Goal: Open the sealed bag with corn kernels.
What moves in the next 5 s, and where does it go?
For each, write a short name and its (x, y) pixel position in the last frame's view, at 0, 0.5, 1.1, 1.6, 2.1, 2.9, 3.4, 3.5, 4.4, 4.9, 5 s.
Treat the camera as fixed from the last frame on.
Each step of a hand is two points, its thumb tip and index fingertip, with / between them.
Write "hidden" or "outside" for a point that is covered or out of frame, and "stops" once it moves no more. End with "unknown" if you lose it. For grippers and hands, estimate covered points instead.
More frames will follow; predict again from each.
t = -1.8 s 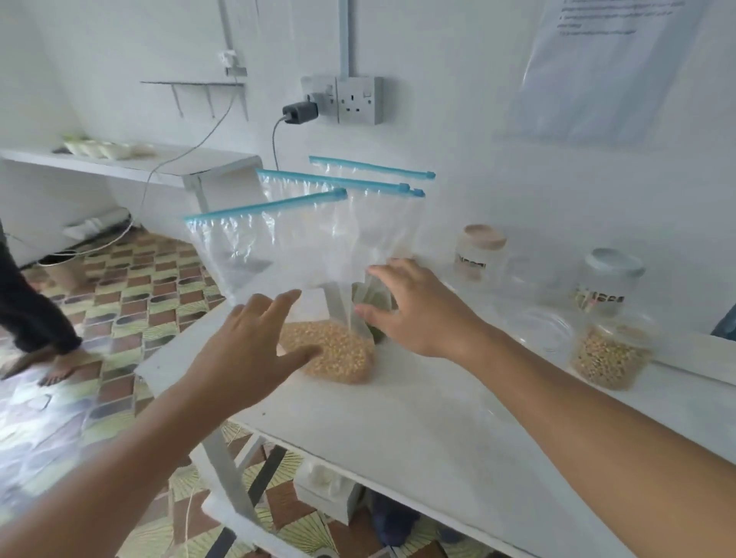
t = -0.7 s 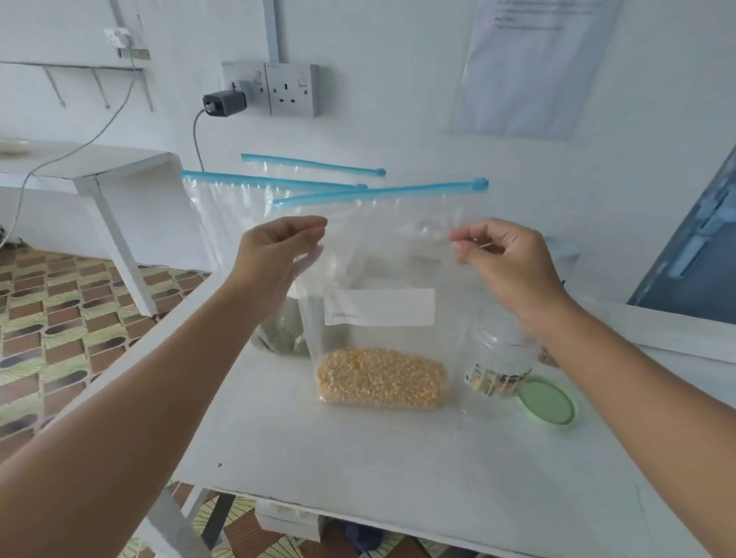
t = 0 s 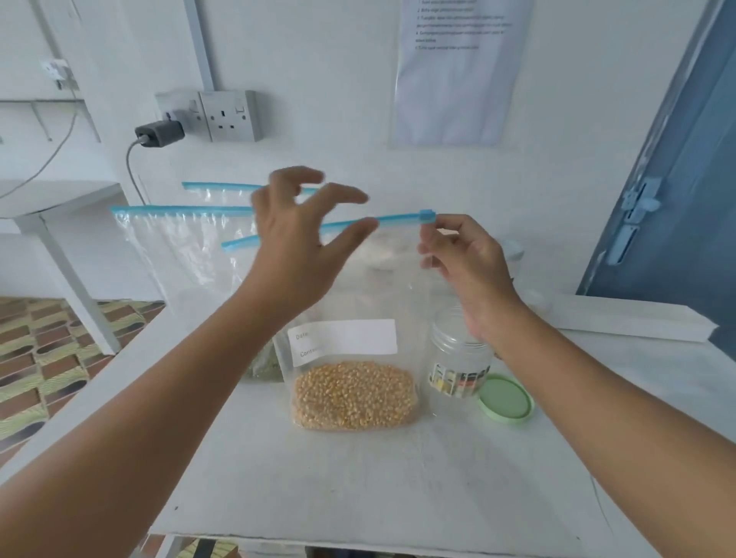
clear zip bag of corn kernels: (348, 328) (353, 336) (357, 332) (355, 333) (354, 339) (360, 342) (351, 335) (346, 336) (359, 345) stops
left hand: (370, 222)/(363, 200) (421, 227)/(418, 224) (289, 234)/(281, 233) (258, 238)/(258, 235) (327, 252)/(345, 282) (341, 249)/(338, 285) (288, 263)/(288, 272) (275, 245)/(278, 250) (352, 276)/(349, 294) (336, 297)/(350, 320) (306, 316)/(320, 328)
right hand: (425, 228)/(426, 227) (419, 235)/(416, 240) (449, 246)/(448, 252) (391, 228)/(393, 207) (350, 259)/(371, 259) (349, 254)/(349, 266) (371, 212)/(365, 224) (387, 202)/(378, 209) (331, 246)/(302, 222) (354, 246)/(338, 248) (360, 247)/(338, 251)

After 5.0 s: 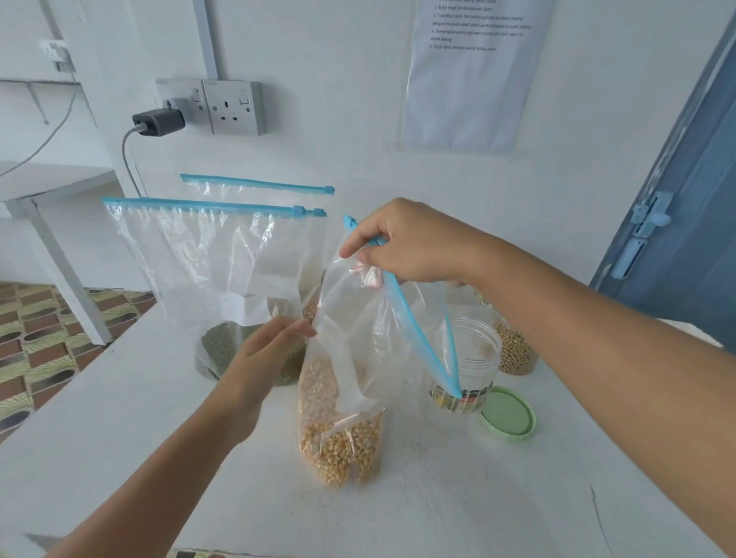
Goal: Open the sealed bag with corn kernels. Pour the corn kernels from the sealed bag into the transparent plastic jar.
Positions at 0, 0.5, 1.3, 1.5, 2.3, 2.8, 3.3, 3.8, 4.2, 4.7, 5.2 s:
clear zip bag of corn kernels: (359, 359) (382, 361) (421, 377) (423, 386) (428, 399) (425, 396) (421, 409) (421, 417) (416, 401) stops
left hand: (306, 324)/(320, 336) (351, 371)/(350, 376) (312, 350)/(315, 344) (311, 349)/(314, 339) (315, 364)/(322, 353) (307, 363)/(305, 332) (289, 359)/(288, 350) (294, 357)/(299, 338) (293, 339)/(297, 319) (305, 326)/(309, 309) (300, 327)/(306, 320)
right hand: (366, 254)/(342, 257) (410, 252)/(376, 254) (521, 310)/(500, 293) (530, 321)/(507, 301) (536, 343)/(523, 323) (528, 327)/(518, 312) (525, 350)/(514, 328) (507, 363)/(488, 352) (504, 333)/(494, 329) (495, 332)/(486, 327) (493, 326)/(481, 315)

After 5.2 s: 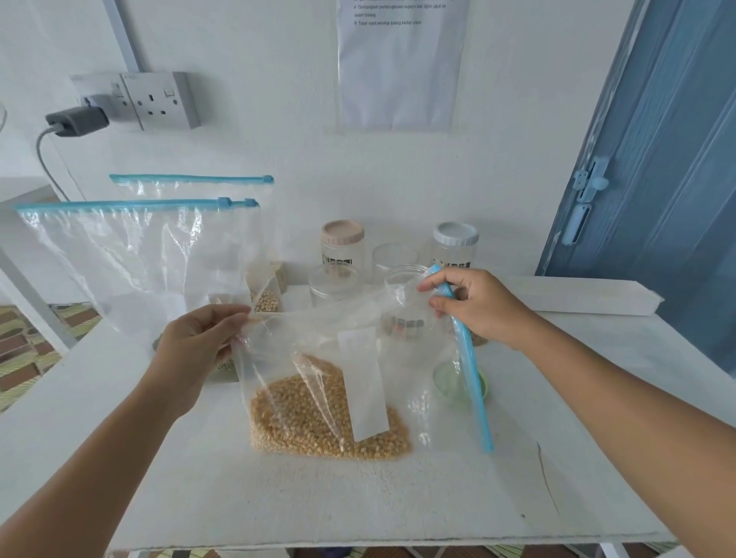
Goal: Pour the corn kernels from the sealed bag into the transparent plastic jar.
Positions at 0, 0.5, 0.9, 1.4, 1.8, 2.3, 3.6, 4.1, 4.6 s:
left hand: (242, 320)/(249, 312) (232, 312)/(239, 308) (233, 300)/(242, 287) (226, 290)/(237, 279) (239, 289)/(238, 272) (260, 294)/(251, 281) (293, 378)/(302, 363) (284, 370)/(289, 340) (276, 373)/(293, 356)
right hand: (432, 300)/(419, 290) (459, 294)/(445, 284) (465, 289)/(455, 278) (469, 296)/(459, 283) (468, 293)/(459, 281) (470, 297)/(461, 285) (466, 308)/(456, 292) (456, 344)/(441, 335) (445, 347)/(432, 326)

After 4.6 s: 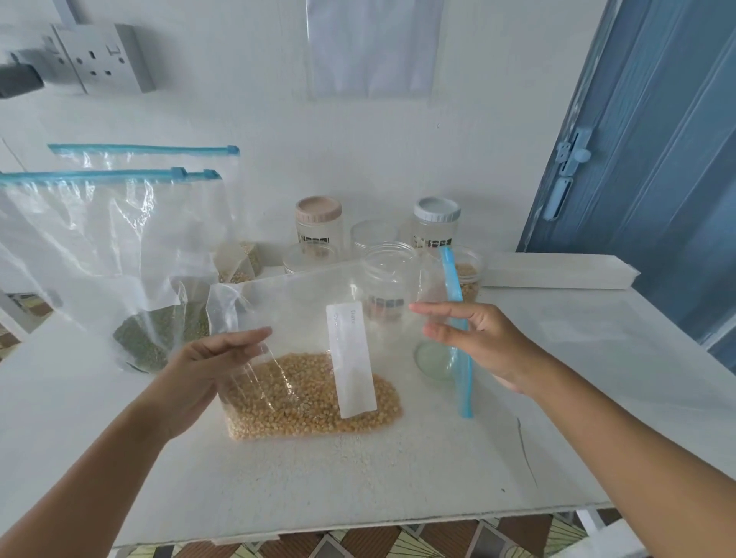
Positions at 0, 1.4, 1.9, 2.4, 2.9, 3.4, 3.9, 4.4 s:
clear zip bag of corn kernels: (343, 352) (258, 194) (258, 159) (262, 155) (270, 148) (272, 141) (273, 138) (272, 133)
left hand: (248, 359)/(266, 340) (136, 170)/(139, 157) (142, 126)/(142, 107) (154, 104)/(152, 87) (167, 93)/(166, 71) (175, 72)/(171, 52) (178, 62)/(177, 38) (176, 55)/(175, 34)
right hand: (425, 327)/(412, 304) (391, 146)/(386, 133) (372, 122)/(368, 111) (374, 139)/(371, 127) (384, 145)/(382, 130) (384, 150)/(382, 134) stops

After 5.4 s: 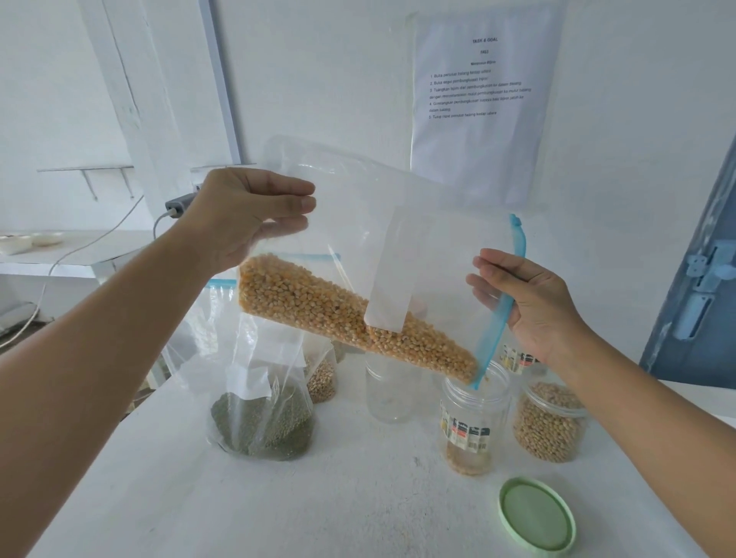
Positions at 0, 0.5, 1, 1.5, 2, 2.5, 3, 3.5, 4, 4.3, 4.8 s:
left hand: (307, 207)/(309, 192) (307, 214)/(310, 194) (307, 206)/(310, 187) (311, 198)/(314, 179) (317, 201)/(320, 182) (315, 198)/(318, 179) (312, 193)/(314, 175) (311, 192)/(312, 172) (310, 191)/(312, 171) (314, 187)/(316, 167) (316, 192)/(320, 172)

